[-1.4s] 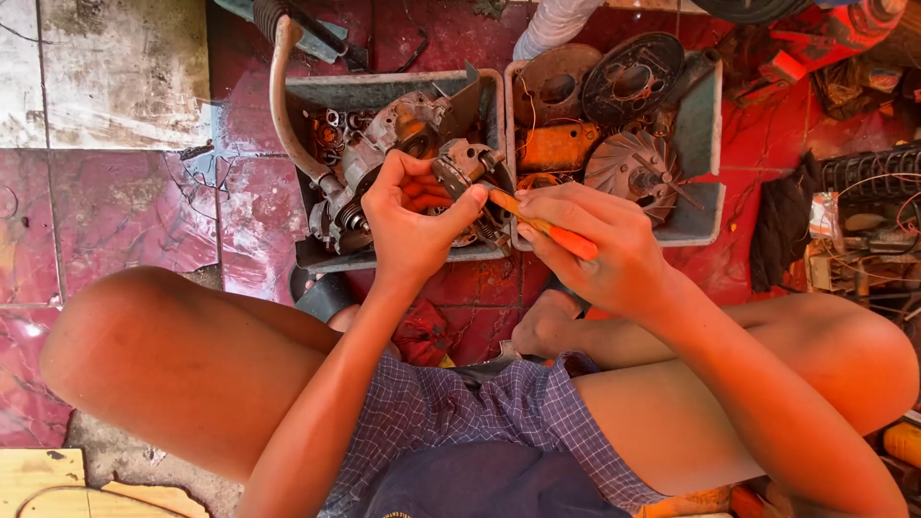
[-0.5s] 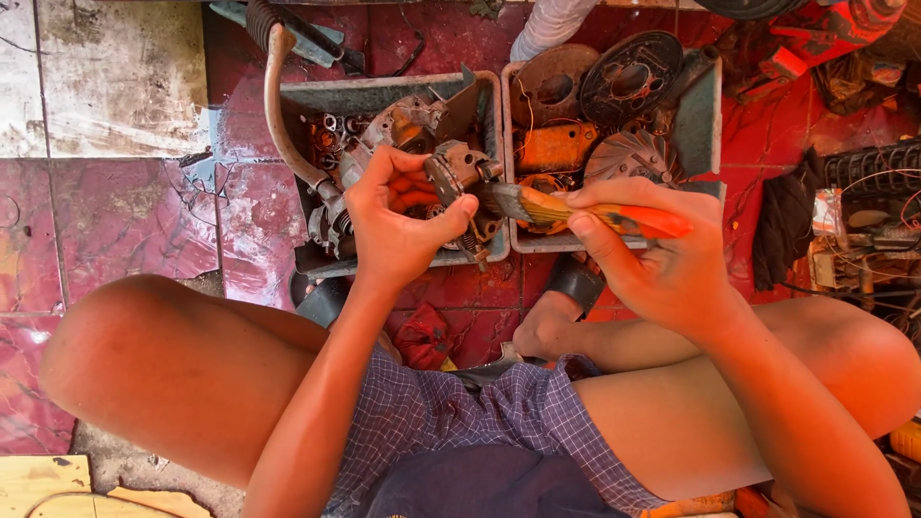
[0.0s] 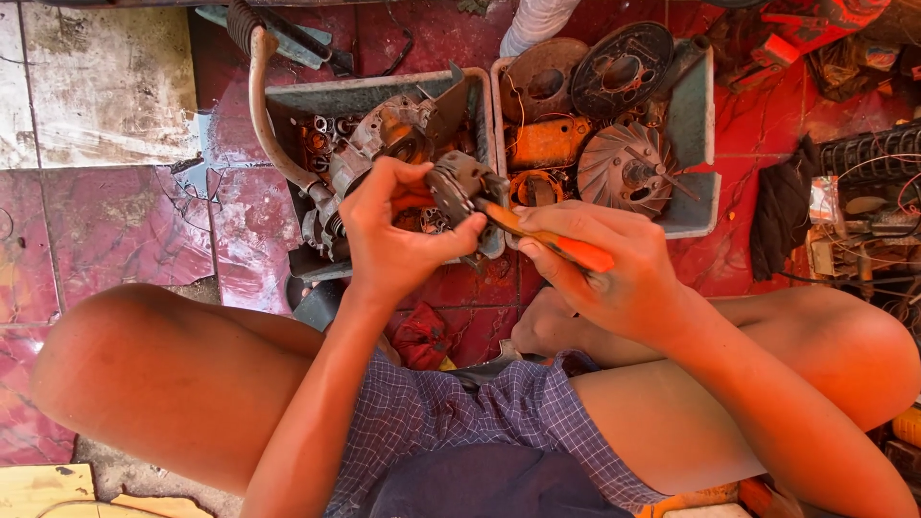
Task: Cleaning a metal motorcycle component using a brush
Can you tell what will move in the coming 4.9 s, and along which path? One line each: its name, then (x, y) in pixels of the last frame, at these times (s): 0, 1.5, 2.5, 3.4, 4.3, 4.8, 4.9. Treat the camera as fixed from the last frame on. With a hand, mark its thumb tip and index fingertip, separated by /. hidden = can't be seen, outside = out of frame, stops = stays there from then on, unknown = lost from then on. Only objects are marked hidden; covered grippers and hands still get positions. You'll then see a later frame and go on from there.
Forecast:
paintbrush with orange-tipped handle: (535, 233) (532, 230) (525, 226) (536, 213) (563, 215) (536, 222) (549, 215)
left hand: (479, 215)/(426, 172) (483, 213)/(432, 170) (477, 210)/(423, 165) (473, 201)/(429, 167) (464, 192)/(422, 153) (478, 205)/(432, 158) (477, 202)/(428, 155)
right hand: (529, 238)/(518, 225) (521, 233)/(513, 223) (513, 233)/(504, 219) (530, 215)/(514, 206) (552, 220)/(548, 205) (524, 226)/(518, 221) (535, 215)/(532, 201)

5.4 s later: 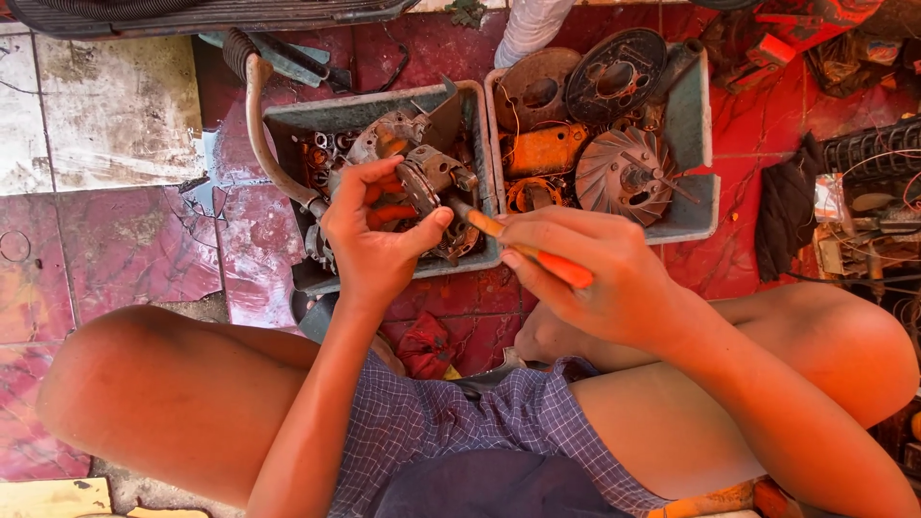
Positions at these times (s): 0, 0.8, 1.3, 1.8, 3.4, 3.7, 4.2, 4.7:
grey metal motorcycle component: (435, 187) (445, 225) (450, 288) (415, 250) (460, 238) (430, 235) (421, 233) (423, 218)
paintbrush with orange-tipped handle: (518, 242) (561, 231) (574, 242) (570, 256) (556, 275) (562, 285) (565, 264) (568, 204)
left hand: (446, 205)/(399, 165) (424, 187)/(448, 193) (468, 255)/(424, 277) (428, 247)/(391, 244) (446, 236)/(426, 205) (394, 210)/(432, 215) (385, 207)/(436, 202) (389, 191)/(425, 192)
right hand: (510, 253)/(501, 243) (561, 242)/(557, 232) (575, 255)/(574, 245) (564, 266)/(562, 258) (555, 294)/(552, 278) (562, 310)/(554, 291) (577, 280)/(566, 259) (583, 199)/(574, 195)

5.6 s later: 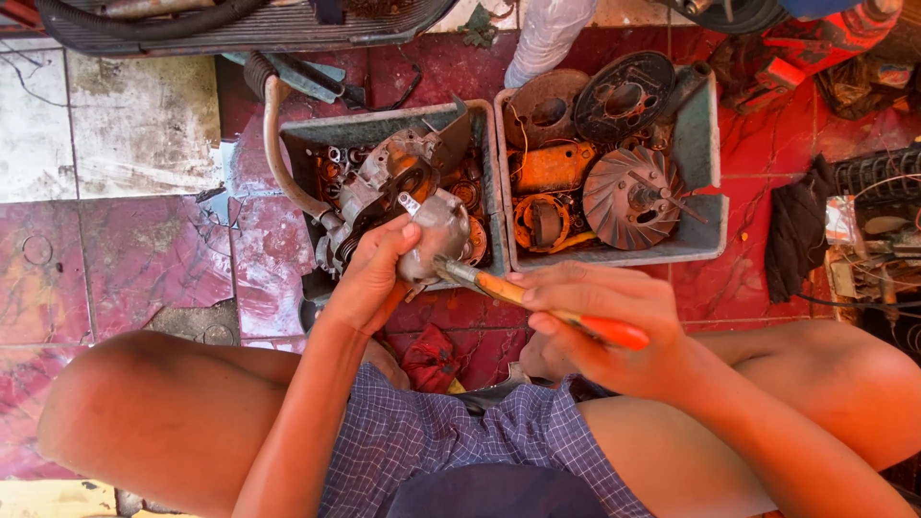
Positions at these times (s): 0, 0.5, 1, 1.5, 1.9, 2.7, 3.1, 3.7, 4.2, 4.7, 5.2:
grey metal motorcycle component: (435, 237) (440, 241) (442, 241) (437, 232) (425, 208) (420, 180) (421, 181) (413, 184) (394, 179) (389, 174) (426, 178)
paintbrush with orange-tipped handle: (535, 301) (546, 276) (511, 309) (508, 247) (487, 234) (524, 190) (519, 184) (466, 236) (485, 204) (459, 220) (473, 214)
left hand: (422, 228)/(435, 235) (410, 222)/(453, 257) (409, 210)/(458, 259) (406, 188)/(459, 242) (390, 172)/(451, 215) (378, 147)/(445, 193) (391, 159)/(414, 168) (378, 166)/(426, 191) (348, 169)/(404, 169) (340, 176)/(395, 169) (359, 172)/(391, 171)
right hand: (536, 311)/(528, 300) (540, 293)/(535, 283) (501, 324)/(492, 320) (499, 258)/(491, 250) (482, 235)/(472, 234) (509, 196)/(502, 193) (503, 193)/(500, 194) (463, 244)/(454, 240) (485, 186)/(479, 192) (450, 232)/(440, 225) (472, 210)/(461, 212)

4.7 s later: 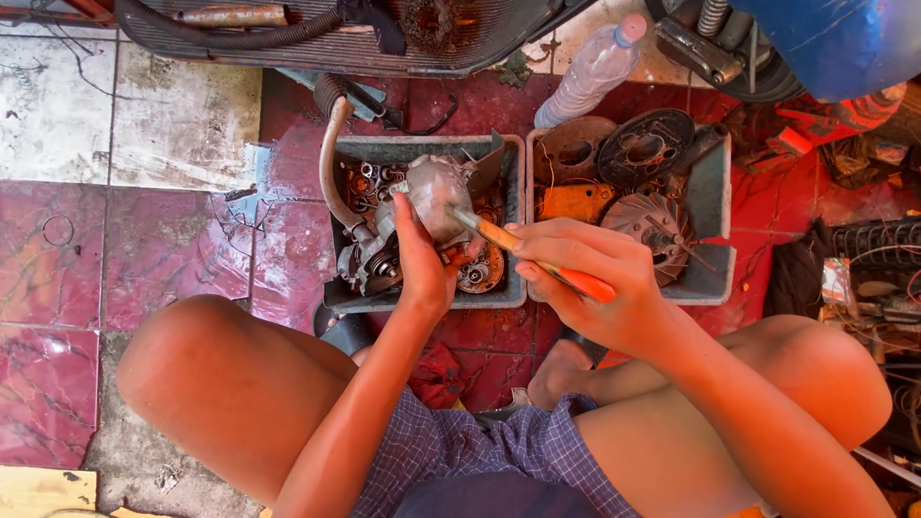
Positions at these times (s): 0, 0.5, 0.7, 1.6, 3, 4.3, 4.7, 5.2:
grey metal motorcycle component: (437, 199) (468, 206) (477, 208) (481, 238) (486, 252) (486, 244) stops
paintbrush with orange-tipped handle: (530, 252) (542, 248) (571, 238) (603, 181) (616, 214) (624, 210) (623, 214) (615, 217)
left hand: (396, 196)/(441, 195) (413, 194)/(433, 195) (421, 206)/(441, 196) (432, 198)/(518, 247) (444, 208)/(526, 252) (449, 202)/(515, 262) (452, 203)/(515, 258) (450, 202)/(507, 265)
right hand: (520, 262)/(511, 254) (542, 244)/(529, 245) (569, 221)/(562, 224) (624, 161)/(610, 174) (618, 203)/(608, 207) (621, 200)/(614, 203) (626, 201)/(618, 203) (619, 207)/(613, 206)

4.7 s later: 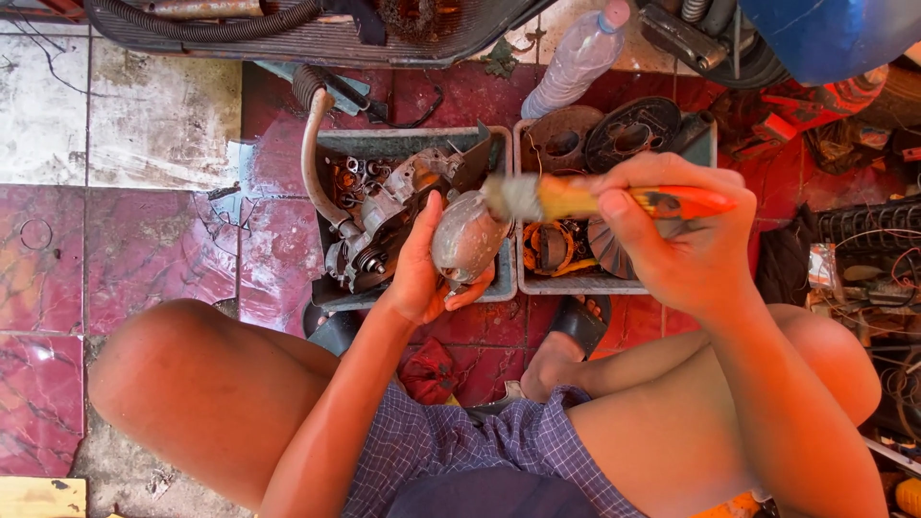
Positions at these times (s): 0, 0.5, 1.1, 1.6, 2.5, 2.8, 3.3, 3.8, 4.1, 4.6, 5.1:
grey metal motorcycle component: (468, 237) (463, 238) (446, 222) (435, 216) (428, 213) (427, 215) (418, 225) (413, 226) (412, 225) (417, 228) (418, 231)
paintbrush with orange-tipped handle: (604, 200) (596, 203) (593, 207) (575, 215) (528, 272) (531, 278) (556, 259) (554, 230) stops
left hand: (433, 195)/(499, 248) (431, 193)/(492, 256) (412, 188)/(472, 217) (402, 188)/(454, 224) (396, 178)/(475, 174) (403, 179)/(470, 181) (364, 171)/(478, 178) (351, 175)/(469, 169) stops
right hand: (607, 186)/(599, 188) (600, 192)/(594, 192) (594, 196)/(585, 197) (573, 218)/(569, 218) (524, 291)/(522, 276) (525, 303)/(524, 287) (543, 299)/(538, 282) (558, 239)/(549, 236) (568, 221)/(560, 215) (565, 201)/(556, 202) (567, 211)/(562, 209)

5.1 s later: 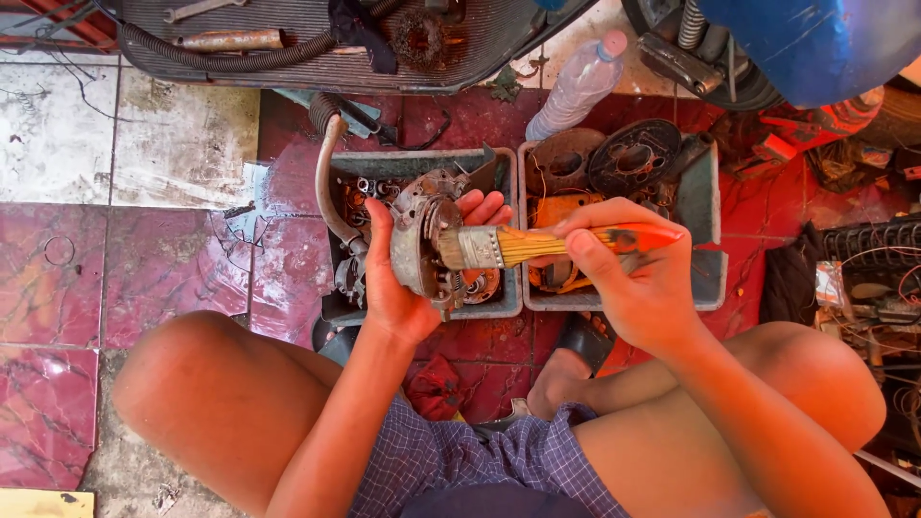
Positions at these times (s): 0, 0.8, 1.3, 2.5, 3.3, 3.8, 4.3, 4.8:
grey metal motorcycle component: (426, 248) (423, 240) (432, 250) (431, 239) (435, 237) (433, 240) (432, 231) (425, 229)
paintbrush with orange-tipped handle: (555, 242) (556, 229) (560, 226) (550, 272) (536, 295) (508, 334) (503, 310) (516, 314)
left hand: (361, 197)/(476, 189) (357, 197)/(469, 187) (368, 194)/(475, 194) (373, 197)/(478, 194) (375, 196)/(466, 190) (398, 197)/(463, 199) (381, 199)/(453, 200) (383, 198)/(448, 209)
right hand: (567, 228)/(562, 226) (561, 224)/(556, 220) (568, 212)/(561, 214) (544, 272)/(534, 269) (524, 300)/(510, 295) (504, 342)/(489, 339) (498, 324)/(488, 314) (512, 324)/(498, 318)

